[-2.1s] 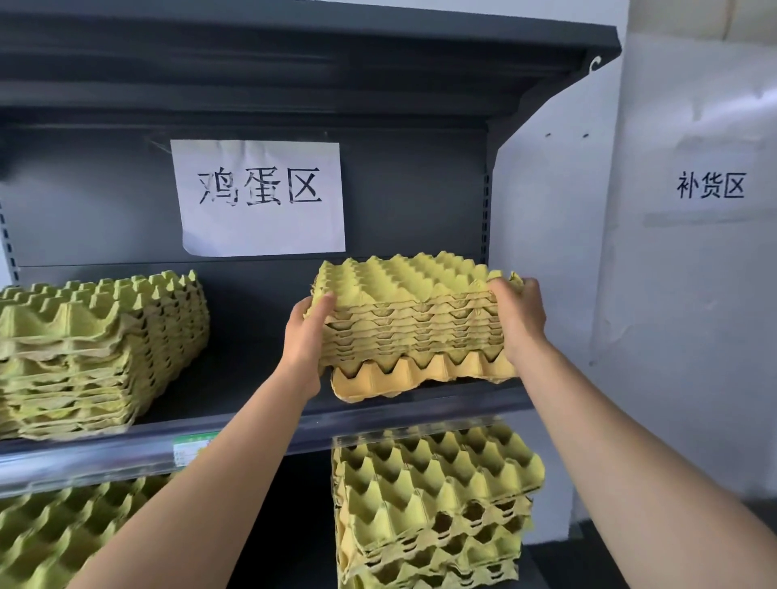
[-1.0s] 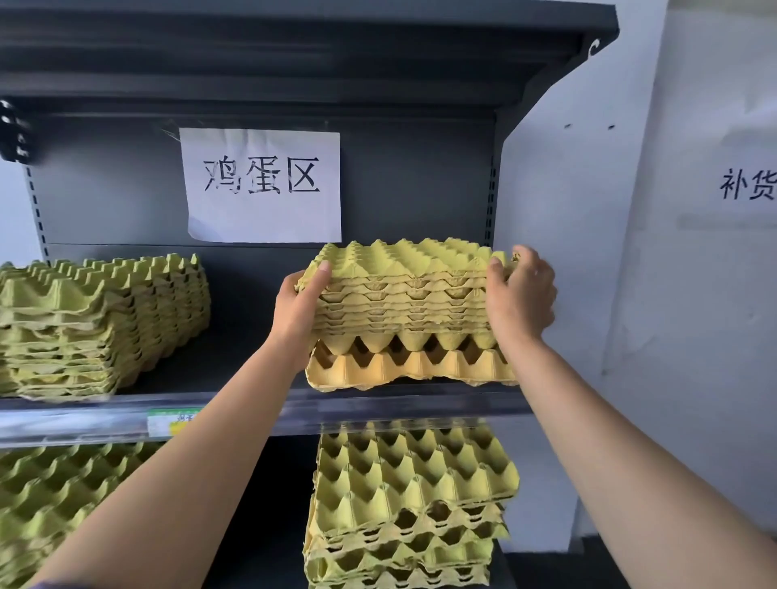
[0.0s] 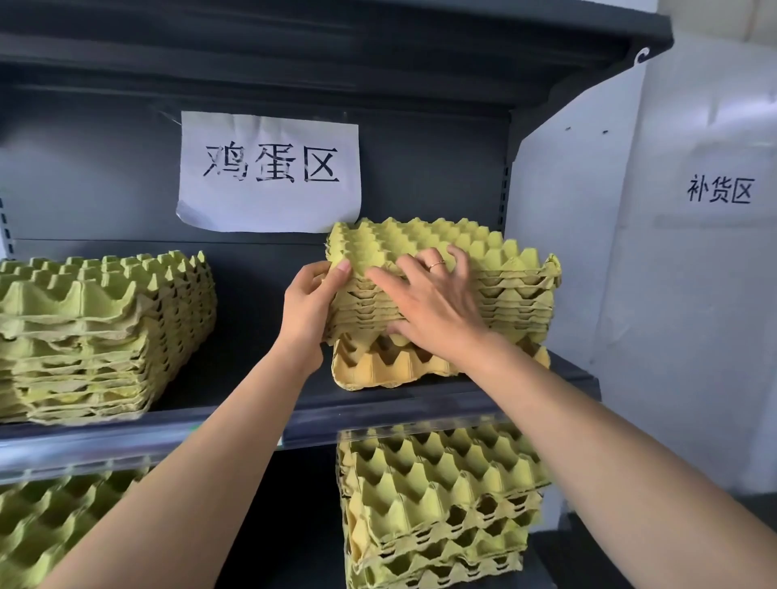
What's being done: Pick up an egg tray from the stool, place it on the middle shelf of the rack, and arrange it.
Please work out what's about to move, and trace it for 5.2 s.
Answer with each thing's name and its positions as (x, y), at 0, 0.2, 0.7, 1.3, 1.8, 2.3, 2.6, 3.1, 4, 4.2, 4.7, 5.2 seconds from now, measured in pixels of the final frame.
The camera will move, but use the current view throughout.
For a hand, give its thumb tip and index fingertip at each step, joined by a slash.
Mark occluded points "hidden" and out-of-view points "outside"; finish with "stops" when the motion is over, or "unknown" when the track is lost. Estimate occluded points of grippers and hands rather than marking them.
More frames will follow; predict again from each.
stack of yellow-green egg trays: (439, 279) (441, 272) (454, 283) (442, 297) (429, 303) (407, 299) (400, 291) (439, 290) (443, 315) (449, 316) (444, 322) (444, 322)
stack of yellow-green egg trays: (439, 491) (439, 491) (439, 491) (439, 491) (439, 491) (439, 491) (439, 491) (439, 491) (439, 491) (439, 491) (439, 491) (440, 467)
left hand: (348, 261)/(344, 266) (354, 258)/(346, 261) (395, 257)/(364, 265) (490, 329)/(443, 295) (342, 322)/(336, 254) (333, 327)/(331, 242) (328, 342)/(325, 251) (419, 328)/(408, 245) (444, 352)/(428, 291) (453, 352)/(436, 292) (505, 417)/(497, 400) (450, 531)/(441, 468)
right hand: (392, 331)/(374, 268) (396, 329)/(381, 263) (429, 341)/(415, 267) (520, 337)/(497, 285) (416, 332)/(413, 241) (398, 346)/(404, 266) (422, 337)/(412, 267) (485, 321)/(479, 262) (474, 337)/(469, 290) (480, 337)/(476, 291) (528, 401)/(512, 386) (499, 503)/(476, 454)

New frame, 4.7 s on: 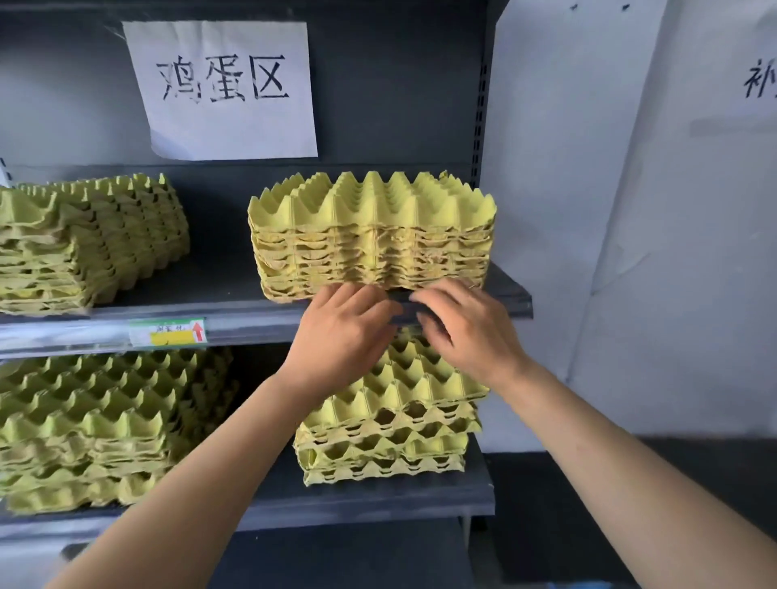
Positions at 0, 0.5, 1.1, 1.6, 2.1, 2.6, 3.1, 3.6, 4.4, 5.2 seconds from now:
stack of yellow-green egg trays: (395, 398) (395, 380) (393, 370) (402, 383) (405, 386) (408, 385) (415, 389) (412, 381) (384, 384) (388, 389)
left hand: (391, 319)/(393, 306) (371, 426)/(372, 375) (347, 386)/(357, 349) (355, 432)/(380, 391) (345, 439)/(370, 404) (346, 434)/(368, 400) (368, 418)/(380, 402) (340, 428)/(351, 398) (382, 426)/(401, 410) (349, 478)/(376, 407)
right hand: (423, 307)/(414, 294) (425, 408)/(411, 365) (421, 379)/(404, 353) (437, 427)/(427, 401) (446, 432)/(434, 406) (419, 393)/(432, 418) (412, 416)/(433, 412) (454, 409)/(466, 391) (457, 399)/(464, 376) (466, 419)/(470, 416)

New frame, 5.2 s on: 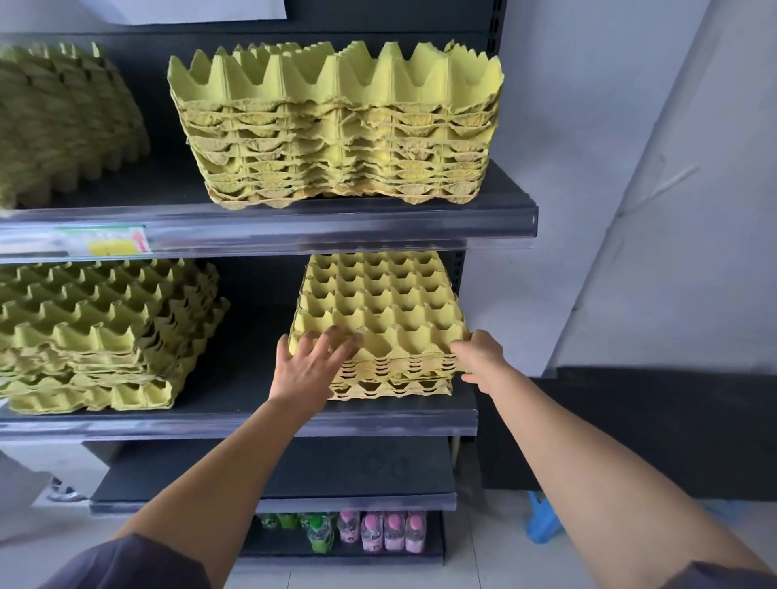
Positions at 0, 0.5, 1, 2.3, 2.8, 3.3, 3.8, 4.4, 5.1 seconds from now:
stack of yellow-green egg trays: (378, 313) (368, 301) (361, 306) (366, 320) (351, 315) (375, 318) (364, 315) (358, 315) (356, 324)
left hand: (327, 399)/(355, 331) (307, 349)/(330, 320) (297, 349)/(318, 323) (292, 412)/(308, 359) (283, 350)/(300, 299) (330, 374)/(350, 333) (346, 371)/(365, 325) (335, 345)/(356, 308) (348, 363)/(360, 320)
right hand: (454, 347)/(459, 344) (447, 327)/(444, 320) (433, 331)/(458, 320) (335, 346)/(345, 366) (375, 358)/(374, 359) (459, 323)/(455, 330) (454, 327)/(456, 307) (445, 328)/(448, 313) (439, 331)/(450, 330)

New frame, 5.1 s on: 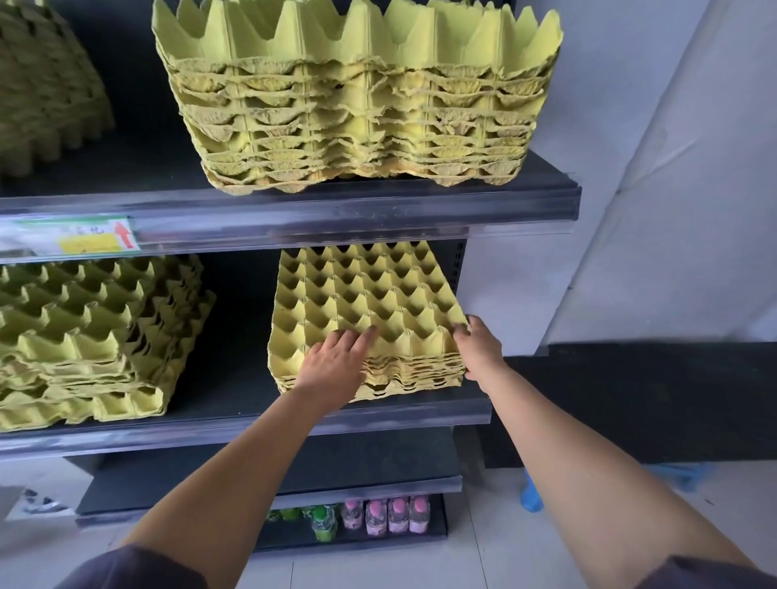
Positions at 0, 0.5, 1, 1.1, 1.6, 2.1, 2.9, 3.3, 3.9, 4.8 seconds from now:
left hand: (361, 359)/(372, 312) (294, 339)/(261, 314) (293, 337)/(297, 339) (296, 338)/(300, 342) (293, 340)/(297, 338) (286, 360)/(288, 362) (282, 391)/(282, 346) (262, 347)/(276, 328) (321, 385)/(325, 355) (367, 369)/(377, 349)
right hand: (455, 320)/(463, 317) (457, 327)/(456, 341) (462, 327)/(454, 341) (463, 334)/(455, 348) (467, 336)/(463, 343) (457, 333)/(464, 351) (309, 347)/(327, 377) (317, 347)/(333, 365) (414, 356)/(421, 358) (430, 321)/(446, 301)

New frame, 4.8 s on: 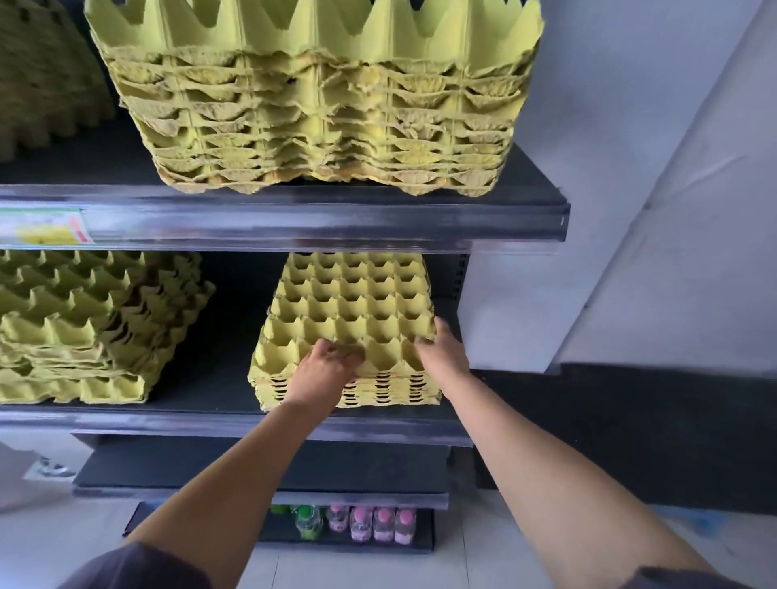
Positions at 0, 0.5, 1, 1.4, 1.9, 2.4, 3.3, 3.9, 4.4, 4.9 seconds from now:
stack of yellow-green egg trays: (350, 325) (352, 325) (360, 330) (373, 334) stops
stack of yellow-green egg trays: (83, 318) (83, 318) (83, 318) (83, 318) (83, 318) (90, 308) (111, 309) (126, 310) (118, 309) (134, 318)
left hand: (344, 378)/(357, 358) (332, 399)/(339, 373) (329, 381)/(339, 355) (243, 367)/(255, 345) (16, 379)/(37, 350) outside outside outside outside outside
right hand: (415, 334)/(436, 313) (385, 357)/(387, 336) (389, 379)/(389, 376) (294, 359)/(294, 345) (78, 353)/(85, 335) (41, 341)/(56, 325) (43, 347)/(74, 331) outside/(2, 392) outside/(11, 342) outside/(25, 342)

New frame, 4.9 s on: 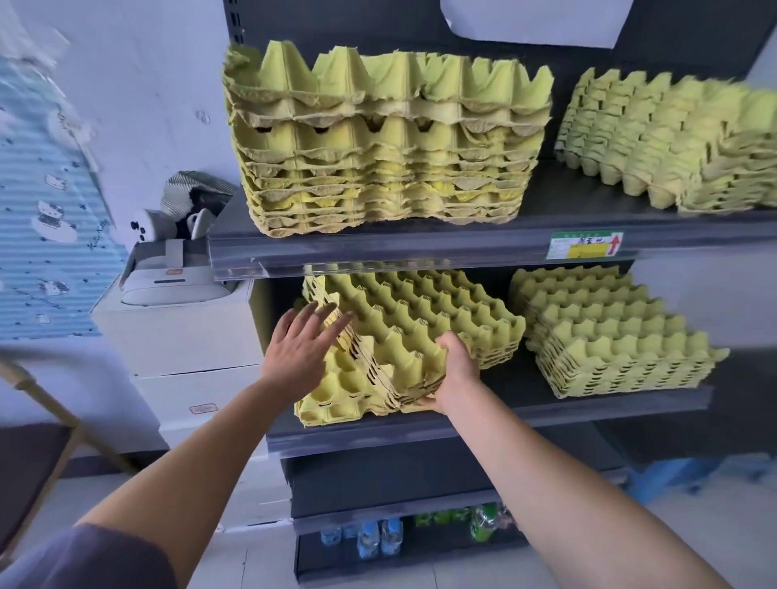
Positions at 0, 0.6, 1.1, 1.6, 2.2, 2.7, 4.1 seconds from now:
stack of yellow-green egg trays: (413, 334) (372, 326) (361, 333) (358, 338) (370, 337) stops
left hand: (314, 356)/(347, 305) (362, 387)/(371, 346) (378, 361)/(397, 337) (385, 381)/(391, 342) (319, 351)/(293, 336) (310, 361)/(303, 361) (353, 380)/(358, 350)
right hand: (430, 338)/(434, 351) (443, 303)/(447, 315) (443, 347)/(448, 309) (445, 351)/(457, 338) (431, 335)/(427, 368) (362, 336)/(366, 376) (451, 317)/(445, 327)

